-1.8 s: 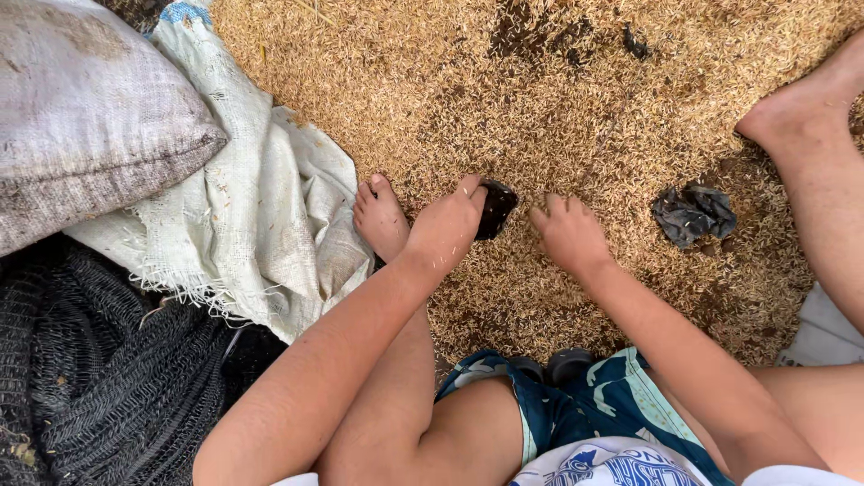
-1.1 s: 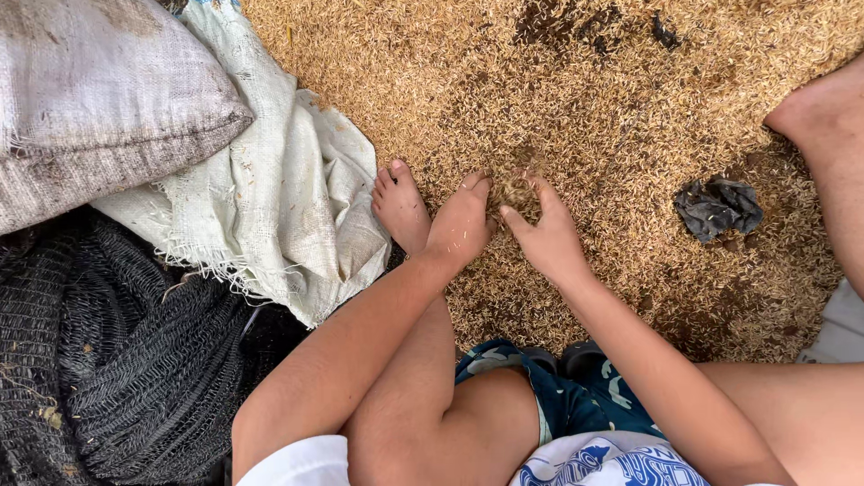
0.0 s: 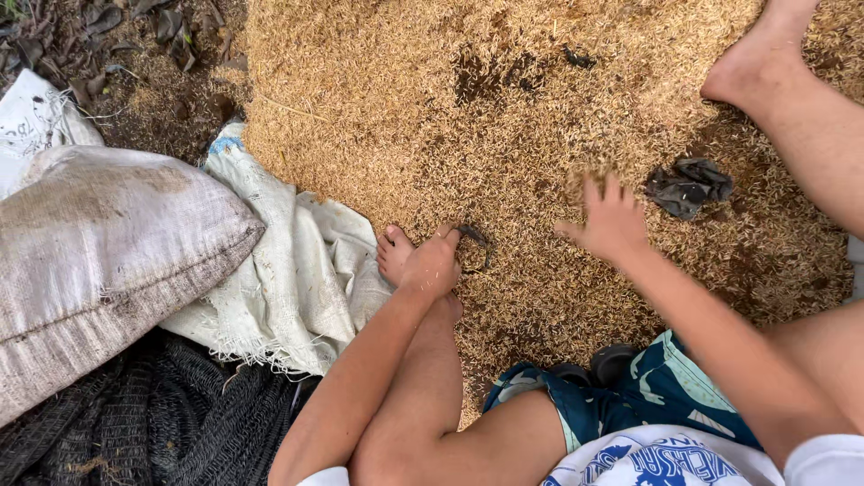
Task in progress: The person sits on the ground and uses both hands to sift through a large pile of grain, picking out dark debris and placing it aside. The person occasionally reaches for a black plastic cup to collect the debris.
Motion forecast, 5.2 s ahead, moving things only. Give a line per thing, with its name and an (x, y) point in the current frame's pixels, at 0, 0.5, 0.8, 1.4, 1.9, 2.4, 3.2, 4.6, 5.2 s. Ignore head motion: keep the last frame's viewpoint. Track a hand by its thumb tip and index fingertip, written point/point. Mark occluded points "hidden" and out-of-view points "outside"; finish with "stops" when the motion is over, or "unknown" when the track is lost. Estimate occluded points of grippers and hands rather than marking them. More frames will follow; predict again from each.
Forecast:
small black plastic seedling bag: (471, 248) (485, 243) (488, 237) (492, 230) (490, 220) (496, 197) (499, 230) (490, 248) (504, 252)
left hand: (449, 262)/(444, 236) (482, 261)/(471, 231) (494, 243)/(477, 226) (486, 239)/(476, 220) (482, 235)/(469, 219) (486, 224)/(492, 196) (489, 240)/(474, 226) (476, 255)/(479, 236) (487, 271)/(498, 253)
right hand: (558, 221)/(583, 179) (503, 222)/(510, 197) (475, 226)/(493, 184) (495, 233)/(489, 231) (506, 218)/(505, 198) outside (732, 47)/outside (497, 302)/(489, 267) (485, 224)/(480, 202)

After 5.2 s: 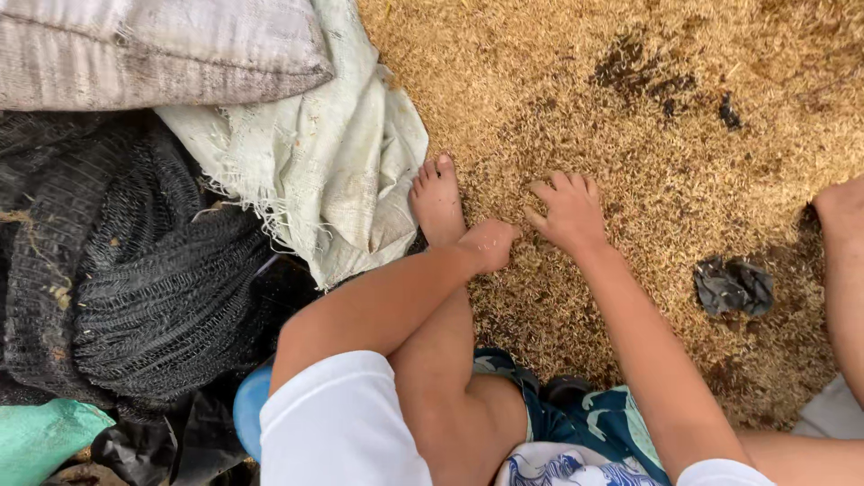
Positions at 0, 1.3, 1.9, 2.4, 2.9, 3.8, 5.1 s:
small black plastic seedling bag: (521, 243) (538, 243) (552, 230) (551, 229) (560, 212) (580, 209) (537, 246)
left hand: (497, 251)/(514, 240) (532, 232)/(515, 242) (544, 226)/(535, 214) (532, 229)/(530, 215) (565, 211)/(550, 192) (570, 225)/(566, 211) (529, 240)/(512, 241)
right hand: (526, 209)/(533, 185) (548, 267)/(556, 255) (553, 262)/(570, 223) (561, 272)/(557, 237) outside (682, 329)/(701, 304) (550, 291)/(554, 258)

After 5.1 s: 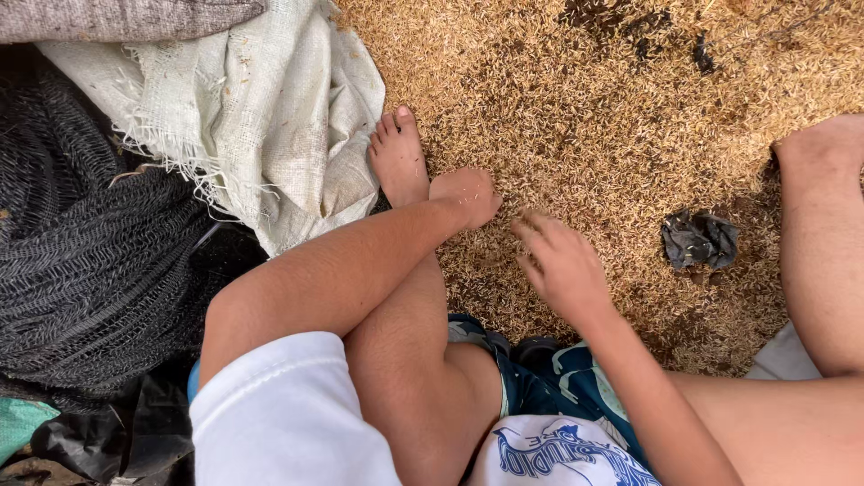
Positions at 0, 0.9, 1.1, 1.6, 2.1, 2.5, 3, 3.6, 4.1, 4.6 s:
small black plastic seedling bag: (505, 205) (508, 195) (502, 198) (508, 198) (510, 196) (508, 209) (501, 209) (519, 183) (500, 182) (488, 197)
left hand: (497, 199)/(479, 201) (495, 191)/(483, 190) (485, 202)/(473, 201) (494, 205)/(477, 209) (496, 211)/(479, 217) (497, 209)/(486, 213) (488, 199)/(473, 204) (510, 183)/(504, 172) (487, 170)/(479, 168) (484, 196)/(468, 191)
right hand: (519, 251)/(522, 216) (568, 209)/(573, 196) (566, 231)/(567, 226) (538, 245)/(564, 206) (522, 223)/(532, 202) (510, 227)/(520, 209) (506, 229)/(519, 202) (554, 237)/(567, 204) (518, 226)/(532, 186) (486, 257)/(497, 210)

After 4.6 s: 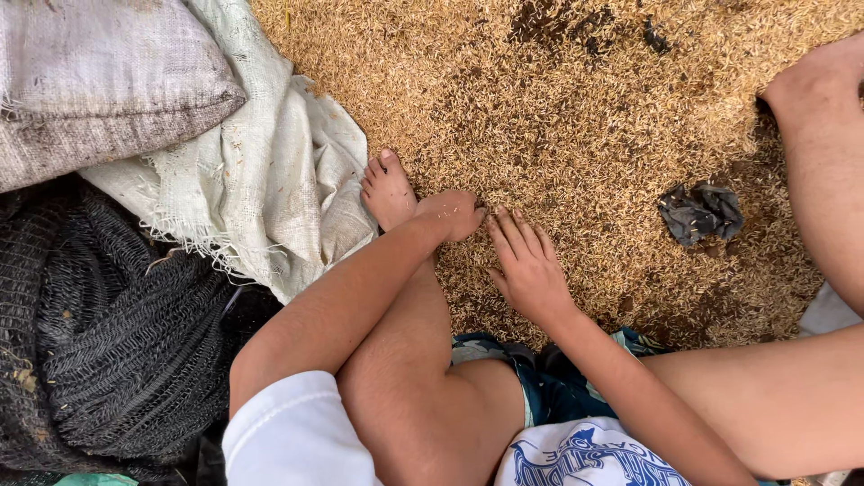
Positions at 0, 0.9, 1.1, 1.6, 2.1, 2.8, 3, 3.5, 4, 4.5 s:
small black plastic seedling bag: (487, 213) (496, 211) (498, 207) (504, 200) (509, 201) (513, 195) (502, 189) (518, 201) (492, 166) (495, 207)
left hand: (482, 213)/(468, 211) (484, 208)/(463, 214) (485, 194)/(471, 203) (492, 199)/(490, 192) (496, 214)/(489, 204) (507, 193)/(506, 189) (498, 189)/(491, 178) (512, 222)/(507, 195) (486, 182)/(484, 159) (486, 217)/(470, 214)
right hand: (492, 271)/(493, 224) (515, 230)/(536, 203) (513, 229)/(529, 204) (492, 255)/(503, 207) (521, 236)/(520, 202) (548, 228)/(548, 184) (670, 226)/(674, 156) (743, 151)/(754, 92) (571, 116)/(576, 78) (533, 200)/(531, 184)

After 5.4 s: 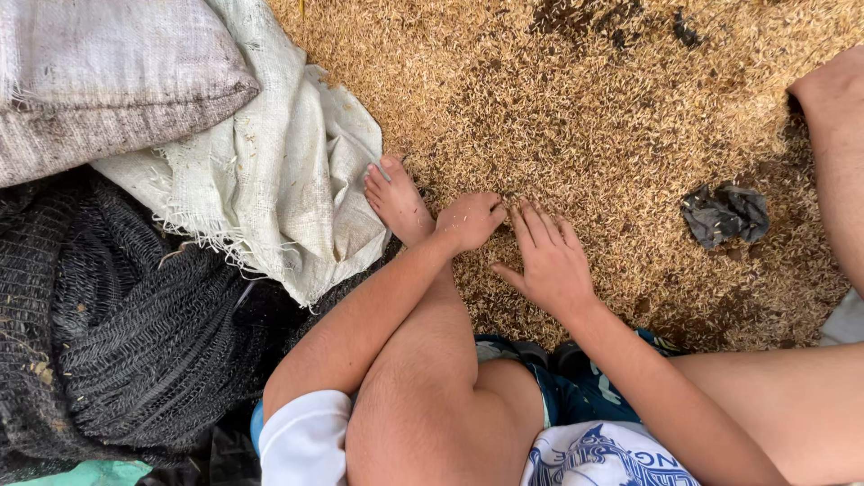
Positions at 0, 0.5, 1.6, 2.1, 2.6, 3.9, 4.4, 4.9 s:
small black plastic seedling bag: (510, 216) (504, 202) (518, 205) (541, 212) (526, 210) outside outside hidden
left hand: (500, 211)/(491, 215) (496, 180)/(485, 191) (509, 181)/(499, 186) (533, 199)/(533, 188) (514, 204)/(513, 200) (396, 188)/(386, 167) (390, 198)/(378, 176) (382, 201)/(367, 176)
right hand: (497, 266)/(518, 212) (512, 236)/(524, 194) (524, 225)/(526, 216) (565, 218)/(569, 199) (526, 219)/(526, 201) outside outside unknown

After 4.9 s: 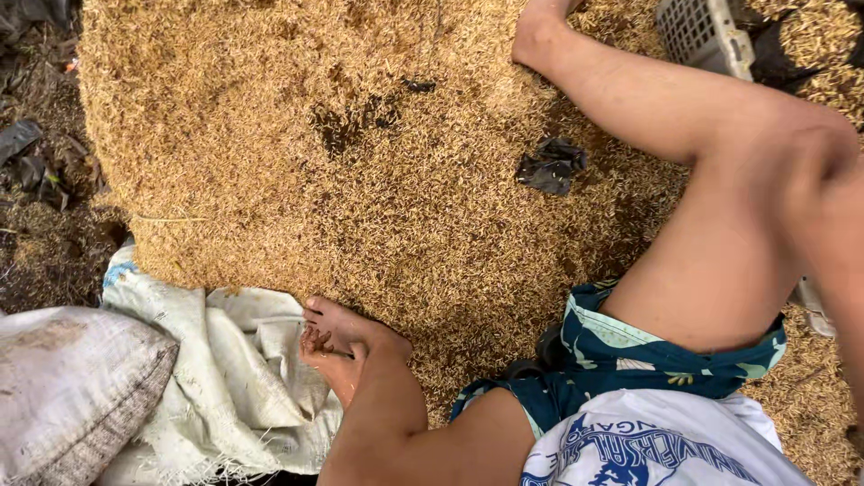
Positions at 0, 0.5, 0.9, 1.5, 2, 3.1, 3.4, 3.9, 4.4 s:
small black plastic seedling bag: (556, 161) (561, 157) (441, 223) (390, 260) (391, 286) (415, 273) (419, 277) (418, 258) (416, 252)
left hand: (333, 339)/(310, 331) (333, 318)/(318, 289) (445, 255)/(418, 220) (376, 259)/(372, 251) (384, 290)/(381, 288) (407, 291)/(402, 260) (404, 286)/(400, 253) (403, 274)/(407, 247) (403, 270)/(393, 244)

